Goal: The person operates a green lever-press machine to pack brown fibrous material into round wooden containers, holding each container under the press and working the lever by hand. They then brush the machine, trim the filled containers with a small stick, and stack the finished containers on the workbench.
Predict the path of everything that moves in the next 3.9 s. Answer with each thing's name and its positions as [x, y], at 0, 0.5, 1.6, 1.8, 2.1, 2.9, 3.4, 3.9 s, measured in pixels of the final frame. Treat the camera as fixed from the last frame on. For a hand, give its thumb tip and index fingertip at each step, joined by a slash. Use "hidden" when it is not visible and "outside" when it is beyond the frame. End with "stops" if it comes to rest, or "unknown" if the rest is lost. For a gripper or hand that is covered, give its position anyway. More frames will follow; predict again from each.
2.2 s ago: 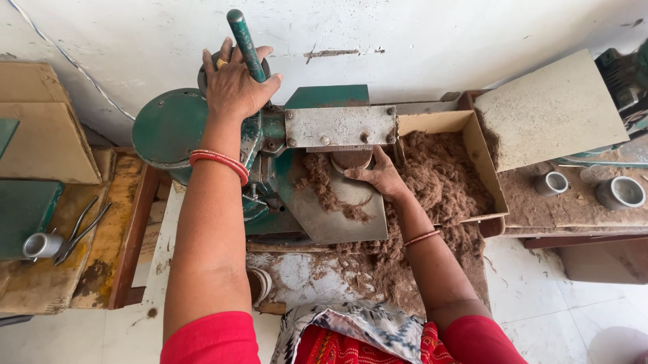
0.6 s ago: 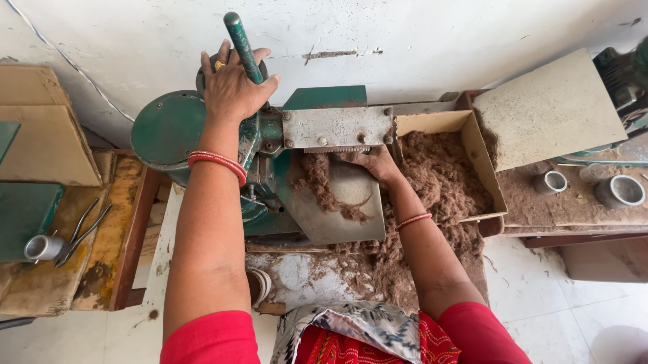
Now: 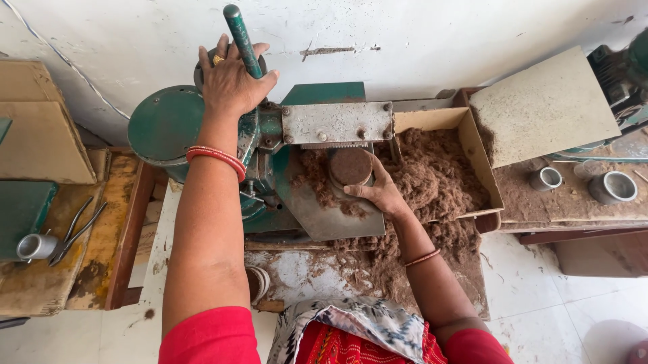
round wooden container with brown fibre top: [350, 168] [344, 153] [347, 158] [347, 151] [354, 162] [347, 155] [356, 170] [353, 163]
right hand: [347, 191]/[361, 150] [344, 159]/[349, 140] [344, 172]/[353, 142] [343, 158]/[349, 138] [349, 181]/[361, 146] [344, 165]/[352, 143] [350, 195]/[360, 152] [345, 183]/[356, 145]

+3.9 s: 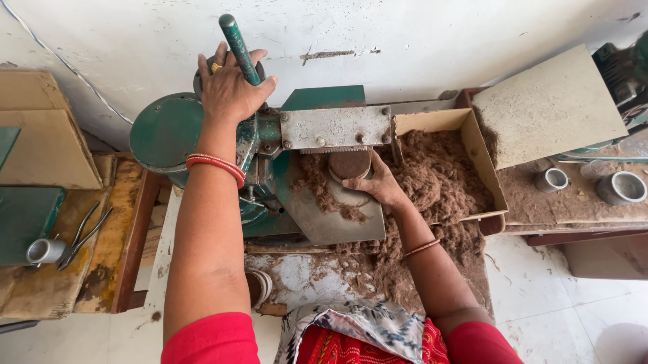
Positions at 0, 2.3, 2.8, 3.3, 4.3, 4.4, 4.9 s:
round wooden container with brown fibre top: [349, 165] [230, 290] stops
left hand: [275, 82]/[263, 52] outside unknown

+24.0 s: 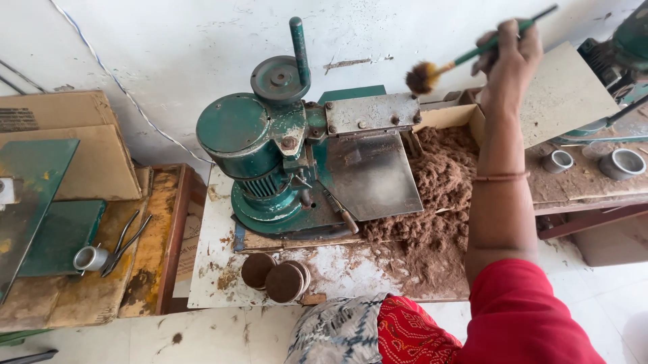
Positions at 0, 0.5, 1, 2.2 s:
round wooden container with brown fibre top: [283, 282] [283, 282] [283, 282] [271, 274]
green-handled paintbrush: [476, 52] [439, 131] [424, 212] [307, 196]
small wooden-handled stick brush: [340, 210] [340, 210] [340, 210] [368, 260]
right hand: [510, 23]/[499, 27] [445, 129]/[440, 129] [422, 222]/[423, 224] [374, 275]/[375, 263]

